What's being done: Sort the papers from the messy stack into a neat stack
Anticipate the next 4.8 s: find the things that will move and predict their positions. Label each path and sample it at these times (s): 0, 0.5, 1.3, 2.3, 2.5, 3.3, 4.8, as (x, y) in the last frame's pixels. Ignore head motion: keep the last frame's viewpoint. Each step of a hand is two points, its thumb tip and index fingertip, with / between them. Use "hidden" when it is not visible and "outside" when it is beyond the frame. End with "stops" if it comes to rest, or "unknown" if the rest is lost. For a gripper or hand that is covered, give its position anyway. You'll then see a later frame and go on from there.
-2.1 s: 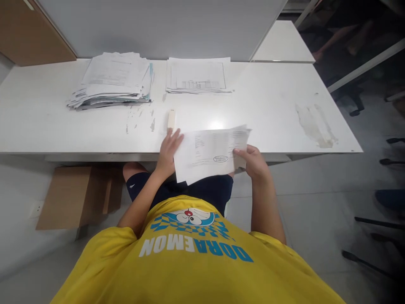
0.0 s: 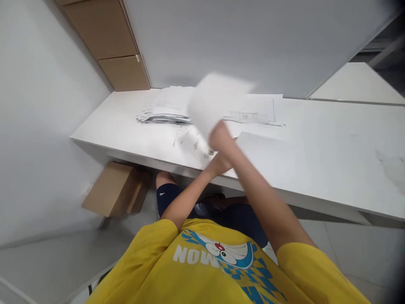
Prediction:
printed sheet with oval stamp: (214, 103) (169, 154) stops
blank white sheets: (256, 152) (263, 146) (254, 160) (238, 173) (239, 173) (233, 171) (245, 106)
left hand: (236, 158)/(236, 139) (227, 147)/(228, 135) (219, 155)/(215, 148) (211, 167)/(209, 155) (215, 163)/(214, 147) (210, 156)/(213, 147) (217, 156)/(217, 145)
right hand: (187, 136)/(188, 122) (238, 142)/(242, 128) (275, 170)/(277, 166) (260, 180)/(262, 171) (262, 181)/(262, 172) (259, 177)/(258, 169) (279, 121)/(287, 115)

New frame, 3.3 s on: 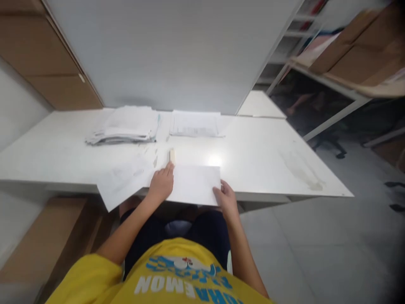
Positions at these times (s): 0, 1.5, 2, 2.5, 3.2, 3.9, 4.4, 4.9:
printed sheet with oval stamp: (125, 180) (125, 180) (115, 179) (133, 119) (136, 119) (152, 128) (209, 165) (204, 158)
blank white sheets: (194, 184) (196, 124) stops
left hand: (171, 173)/(173, 164) (177, 172)/(176, 162) (110, 184)/(113, 170) (134, 127)/(137, 119) (134, 124)/(132, 123) (147, 137)/(147, 143) (215, 182)/(216, 171) (211, 178)/(214, 163)
right hand: (214, 186)/(213, 179) (223, 135)/(227, 130) unknown

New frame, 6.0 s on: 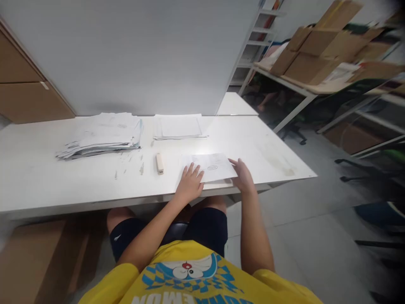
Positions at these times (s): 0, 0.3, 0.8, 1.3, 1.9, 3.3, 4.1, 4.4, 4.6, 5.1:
printed sheet with oval stamp: (209, 167) (207, 161) (214, 163) (213, 188) (184, 190) (189, 185) stops
left hand: (202, 183)/(203, 172) (205, 182)/(204, 166) (187, 168)/(189, 162) (184, 193)/(186, 196) (158, 196)/(152, 193) (158, 181)/(165, 168) stops
right hand: (231, 161)/(225, 161) (226, 163)/(225, 160) (228, 168)/(228, 161) (230, 180)/(229, 177) (205, 183)/(206, 171) (212, 182)/(210, 180) stops

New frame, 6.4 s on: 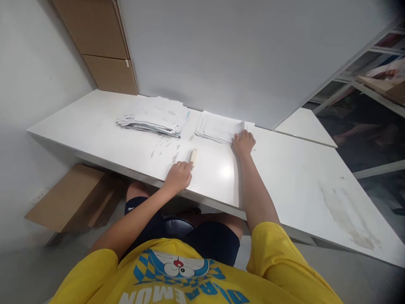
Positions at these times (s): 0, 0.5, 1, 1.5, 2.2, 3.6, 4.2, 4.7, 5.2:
printed sheets with oval stamp and text block: (159, 111) (159, 111) (159, 111) (166, 115) (167, 119) (181, 122) (172, 111) (172, 114) (178, 122)
left hand: (188, 172)/(192, 164) (189, 173)/(192, 164) (173, 137)/(178, 131) (175, 130)/(177, 127) (170, 130)/(172, 122) (171, 136)/(174, 125) (164, 119)/(168, 112) (164, 126)/(167, 114) (162, 123)/(166, 124)
right hand: (236, 136)/(240, 131) (236, 141)/(237, 140) (237, 142)/(240, 138) (236, 142)/(242, 136) (229, 155)/(233, 147) (229, 155)/(231, 148) (230, 153)/(229, 148) stops

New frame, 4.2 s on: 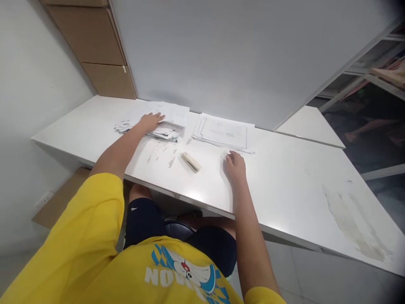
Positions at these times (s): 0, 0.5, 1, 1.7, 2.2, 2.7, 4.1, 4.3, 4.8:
printed sheets with oval stamp and text block: (168, 115) (169, 118) (174, 127) (144, 197) (209, 213) (221, 215) (220, 178) (211, 186) (207, 190)
left hand: (161, 123)/(165, 116) (161, 130)/(164, 118) (158, 128)/(163, 128) (123, 202)/(126, 210) (194, 214)/(202, 221) (188, 194)/(201, 181) (187, 180)/(187, 173) (182, 180)/(179, 167) (181, 173)/(183, 161)
right hand: (228, 157)/(227, 151) (229, 156)/(227, 152) (230, 155)/(227, 151) (197, 177)/(188, 169) (221, 222)/(214, 202) (236, 218)/(238, 214) (245, 189)/(239, 187) (239, 192)/(233, 192) (233, 186)/(230, 184)

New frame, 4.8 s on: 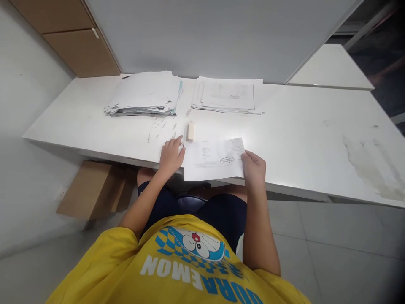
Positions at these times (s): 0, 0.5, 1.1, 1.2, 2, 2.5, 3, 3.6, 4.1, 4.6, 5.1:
printed sheets with oval stamp and text block: (214, 160) (214, 159) (218, 155) (219, 156) (219, 157) (221, 157) (220, 156) (221, 157) (221, 157) (221, 158) (247, 108)
left hand: (183, 148)/(183, 136) (183, 150)/(185, 140) (187, 151)/(188, 134) (187, 151)/(190, 135) (184, 150)/(196, 139) (186, 151)/(192, 135) (185, 149)/(189, 136) (185, 151)/(190, 146) stops
right hand: (241, 152)/(237, 151) (242, 153)/(238, 152) (248, 154)/(244, 152) (250, 154)/(245, 152) (248, 155)/(243, 153) (250, 156)/(245, 153) (251, 156)/(246, 153) (252, 159)/(247, 155) (252, 158)/(247, 155) (252, 159)/(246, 154) (274, 115)/(272, 113)

